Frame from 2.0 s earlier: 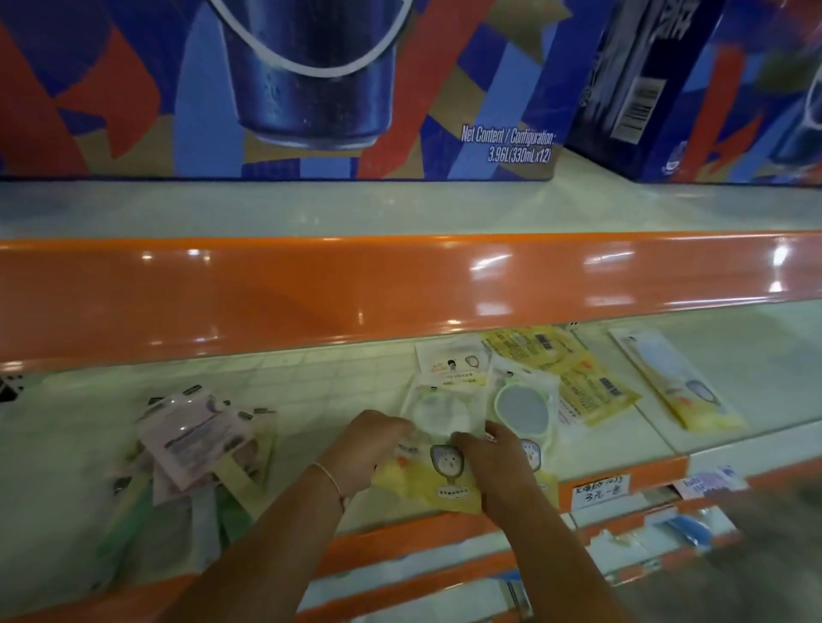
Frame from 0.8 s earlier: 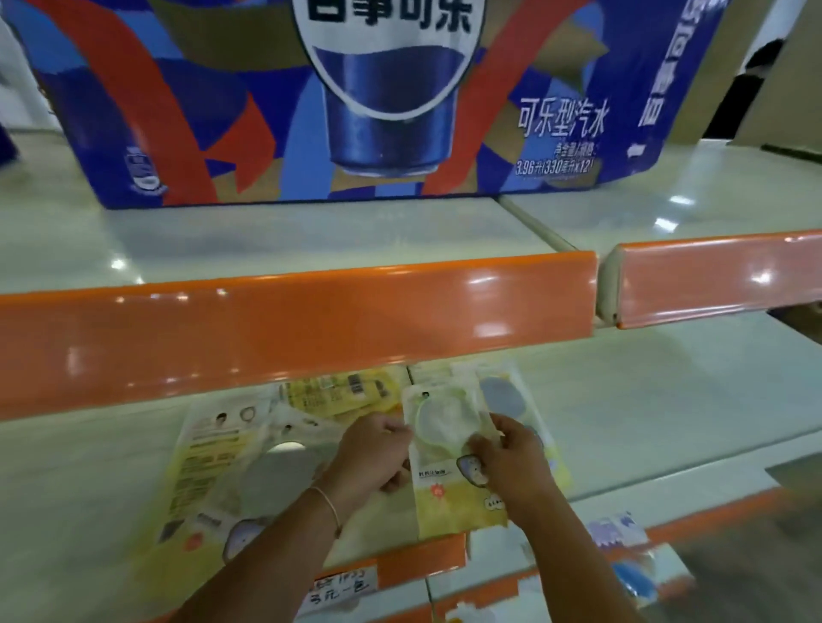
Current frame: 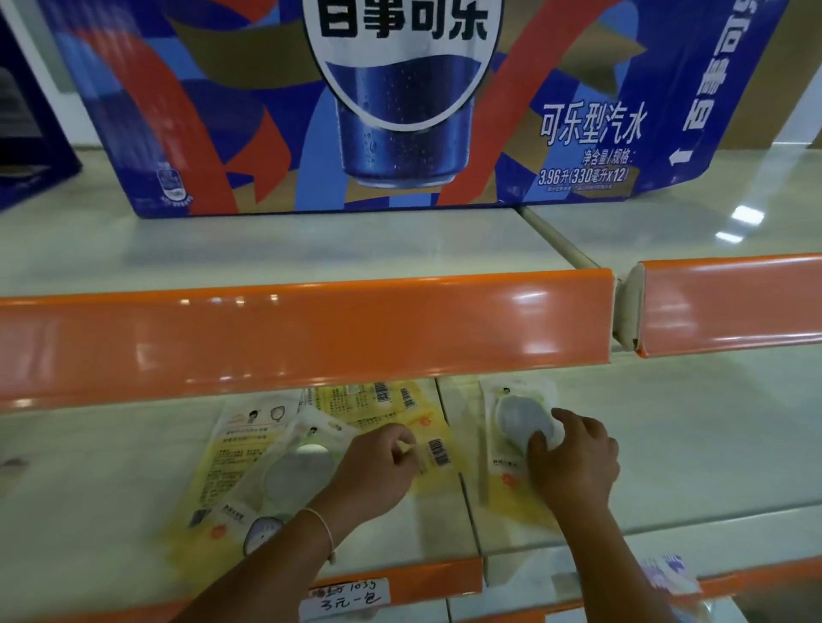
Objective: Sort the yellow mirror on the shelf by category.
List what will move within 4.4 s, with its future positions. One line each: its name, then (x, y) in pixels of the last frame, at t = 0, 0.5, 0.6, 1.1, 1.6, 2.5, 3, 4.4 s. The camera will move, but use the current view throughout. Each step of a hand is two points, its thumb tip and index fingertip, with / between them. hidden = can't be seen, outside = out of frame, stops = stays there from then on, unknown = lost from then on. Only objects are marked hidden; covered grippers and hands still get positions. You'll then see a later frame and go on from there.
yellow packaged hand mirror: (276, 495) (276, 495) (280, 508) (253, 527) (240, 528) outside outside (459, 472)
left hand: (418, 445)/(418, 439) (257, 459)/(246, 449) (253, 471)/(237, 468) (245, 490)/(236, 496) (237, 483)/(245, 492) outside outside (346, 441)/(346, 455)
right hand: (536, 437)/(556, 415) (372, 464)/(377, 443) (343, 476)/(353, 454) (292, 502)/(325, 493) (263, 484)/(290, 496) (8, 493)/(14, 512) outside (480, 458)/(487, 464)

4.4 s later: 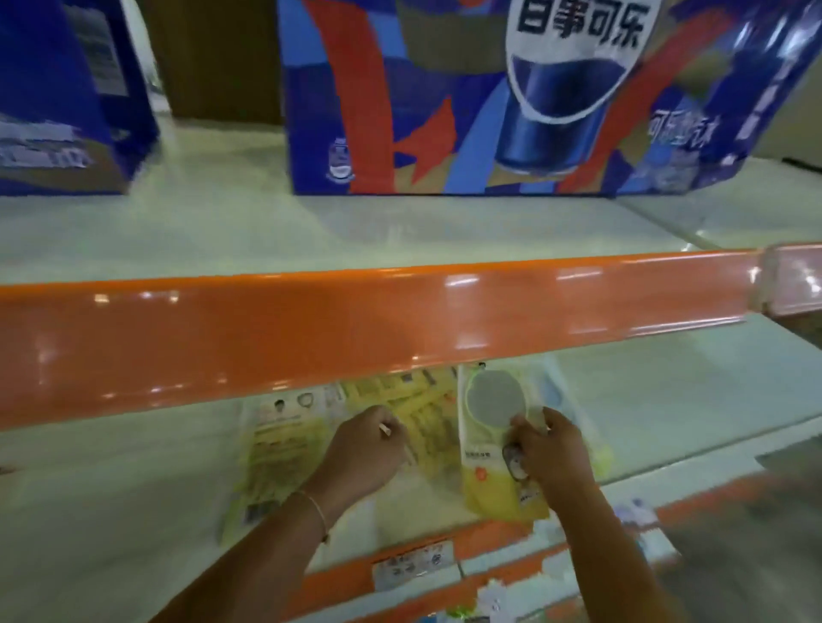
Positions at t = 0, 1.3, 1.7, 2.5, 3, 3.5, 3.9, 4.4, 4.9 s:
yellow packaged hand mirror: (498, 439) (555, 413) (555, 413) (555, 413) (555, 413) hidden hidden hidden hidden
yellow packaged hand mirror: (280, 462) (280, 462) (285, 459) (353, 470) (508, 436) (567, 409) (562, 404) stops
yellow packaged hand mirror: (379, 388) (379, 388) (379, 388) (379, 388) (379, 388) (379, 388) (379, 388) (378, 397) (330, 444)
left hand: (406, 419)/(407, 432) (301, 436)/(295, 416) (243, 482)/(247, 455) (320, 419)/(336, 433) (490, 407)/(491, 403) (520, 405)/(505, 384) (429, 398)/(433, 391) (369, 409)/(349, 388) (270, 541)/(280, 486)
right hand: (519, 425)/(523, 429) (378, 420)/(381, 401) (285, 462)/(322, 426) (363, 461)/(364, 450) (526, 438)/(523, 420) (583, 405)/(573, 392) (572, 402)/(591, 381) (428, 423)/(434, 402) (384, 426)/(411, 405)

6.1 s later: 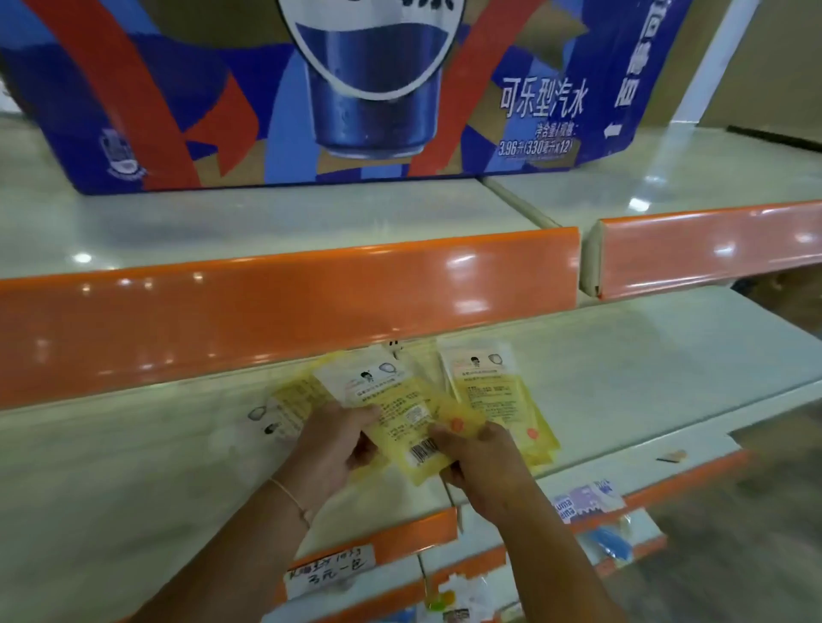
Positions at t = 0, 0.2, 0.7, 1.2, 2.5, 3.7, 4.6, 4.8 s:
yellow packaged hand mirror: (398, 411) (464, 391) (520, 384) (505, 424) stops
yellow packaged hand mirror: (295, 401) (295, 401) (295, 401) (295, 401) (251, 475) (492, 379) (477, 384) (477, 384)
yellow packaged hand mirror: (346, 432) (346, 432) (346, 432) (346, 432) (346, 432) (362, 425) (270, 455) (256, 461)
left hand: (378, 412)/(367, 418) (423, 387)/(414, 391) (432, 398)/(423, 383) (346, 394)/(344, 378) (203, 486)/(205, 483) (363, 424)/(340, 406) (264, 428)/(229, 452) (246, 442)/(255, 457)
right hand: (430, 430)/(431, 437) (485, 409)/(483, 419) (534, 395)/(537, 415) (511, 393)/(529, 376) (266, 459)/(262, 473) (511, 386)/(511, 388) (330, 457)/(351, 439) (273, 480)/(296, 469)

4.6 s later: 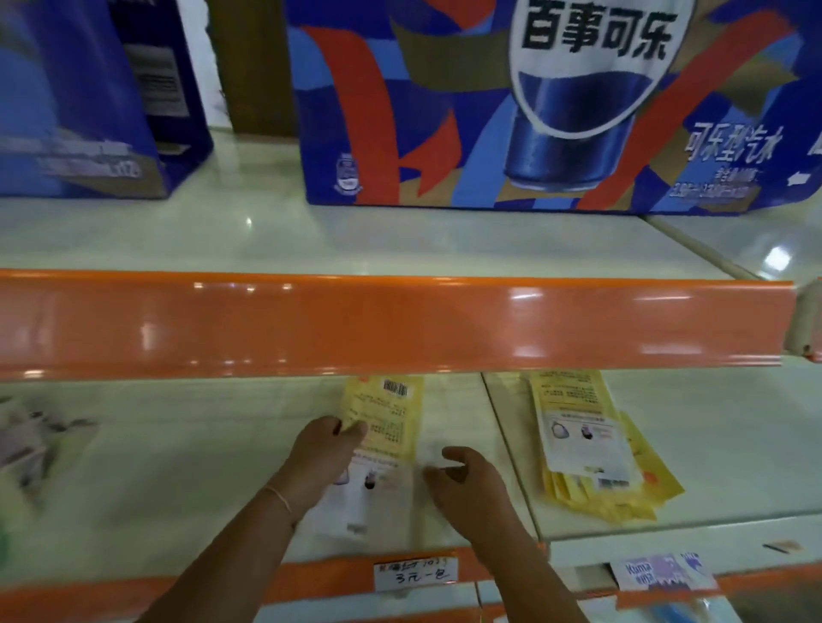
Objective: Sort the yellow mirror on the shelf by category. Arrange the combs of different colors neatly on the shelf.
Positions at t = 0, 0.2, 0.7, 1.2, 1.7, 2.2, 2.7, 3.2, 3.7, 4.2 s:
yellow packaged hand mirror: (375, 450) (365, 452) (427, 455) (578, 420) (582, 424) (583, 428) hidden hidden hidden hidden
yellow comb in card sleeve: outside outside outside outside outside outside outside outside (86, 449) (109, 430)
yellow comb in card sleeve: hidden hidden hidden hidden hidden hidden hidden hidden (14, 440) (53, 442)
bunch of green and yellow combs: outside outside outside outside outside outside outside outside (80, 485) (117, 473)
left hand: (364, 423)/(335, 439) (348, 432)/(353, 448) (404, 449)/(392, 460) (500, 460)/(497, 468) (508, 463)/(510, 468) (422, 453)/(418, 443) (144, 483)/(153, 488) outside (38, 480)/(56, 452) (48, 473)/(58, 453)
right hand: (423, 463)/(440, 450) (374, 474)/(389, 468) (449, 476)/(444, 478) (597, 437)/(596, 440) (607, 449)/(630, 444) (465, 454)/(468, 444) (235, 494)/(238, 478) (52, 520)/(68, 490) (105, 497)/(143, 464) (138, 465)/(170, 450)

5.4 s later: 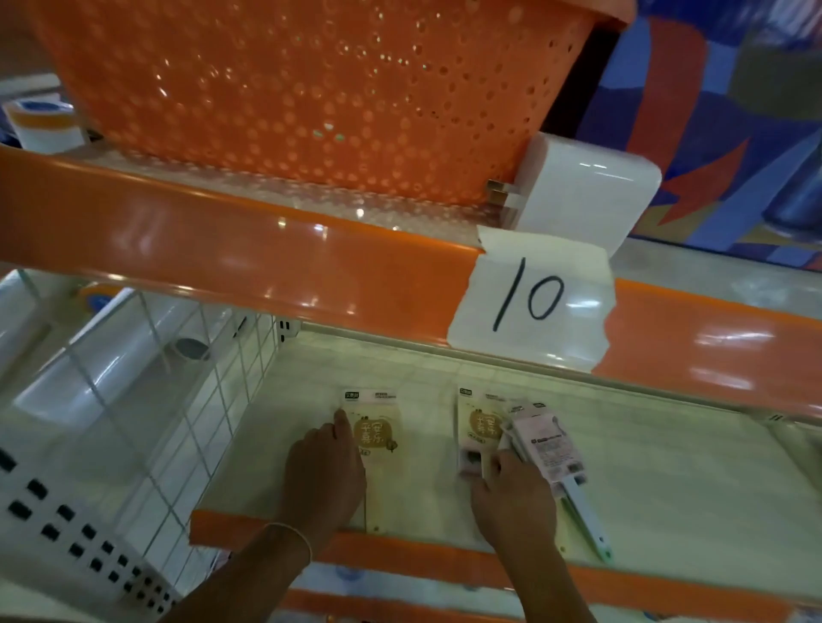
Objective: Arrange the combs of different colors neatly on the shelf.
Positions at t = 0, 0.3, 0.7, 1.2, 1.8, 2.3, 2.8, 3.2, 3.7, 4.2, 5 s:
yellow comb in card sleeve: (483, 434) (484, 428) (451, 427) (387, 437) (386, 443) (388, 443) (388, 445) (385, 444) (382, 444) (383, 412) (383, 446)
blue comb in card sleeve: hidden hidden hidden (481, 455) (481, 455) (481, 455) (481, 455) (481, 455) (481, 455) (483, 450) (456, 443)
left hand: (346, 467)/(330, 432) (347, 472)/(339, 438) (351, 452)/(347, 436) (348, 425)/(344, 414) (348, 436)/(351, 435) (350, 441)/(356, 434) (352, 451)/(354, 440) (347, 454)/(353, 446) (346, 447)/(349, 445) (415, 456)/(422, 441) (465, 514)/(450, 494)
right hand: (475, 467)/(486, 467) (478, 460)/(491, 465) (467, 458)/(463, 447) (396, 464)/(394, 452) (396, 457)/(397, 445) (402, 464)/(405, 445) (405, 462)/(408, 455) (405, 461)/(398, 456) (405, 460)/(400, 457) (491, 493)/(500, 478) (556, 499)/(555, 497)

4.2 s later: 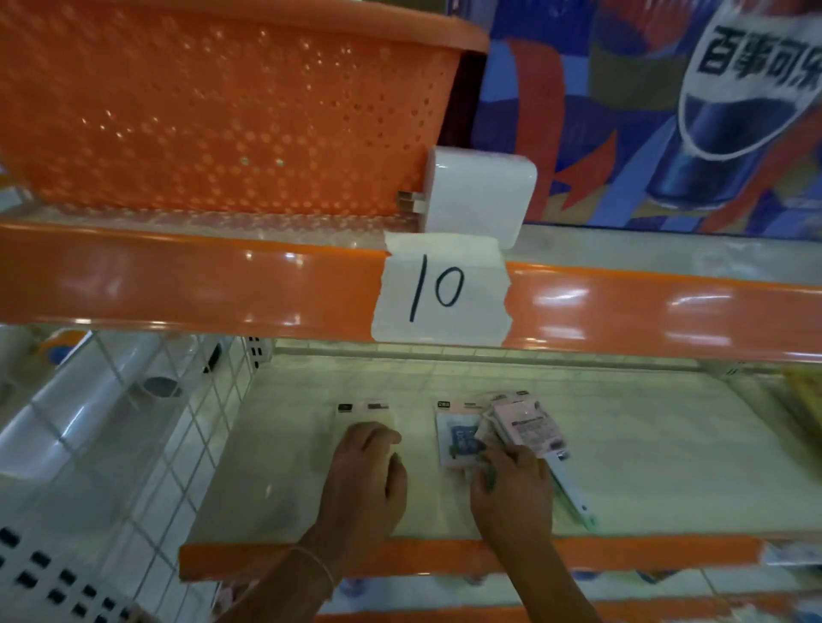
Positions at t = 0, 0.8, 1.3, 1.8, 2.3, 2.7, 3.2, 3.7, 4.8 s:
yellow comb in card sleeve: (362, 421) (366, 454) (367, 450) (365, 454) (364, 452) stops
blue comb in card sleeve: (464, 443) (436, 440) (429, 447) (424, 450) (424, 451) (433, 450) (433, 450) (433, 450) hidden
blue comb in card sleeve: (537, 439) (537, 439) (537, 439) (537, 439) (537, 439) (554, 414) (556, 421) (568, 420) (432, 454)
left hand: (395, 457)/(400, 442) (452, 507)/(438, 491) (352, 435)/(337, 417) (337, 446)/(329, 437) (338, 446)/(327, 435) (431, 434)/(416, 409) (555, 434)/(535, 404) (543, 404)/(537, 402) (320, 440)/(317, 456)
right hand: (476, 483)/(483, 467) (539, 479)/(538, 478) (447, 471)/(441, 454) (444, 465)/(438, 462) (458, 467)/(453, 451) (551, 435)/(565, 416) (564, 441)/(568, 439) (612, 412)/(587, 427) (446, 453)/(458, 444)

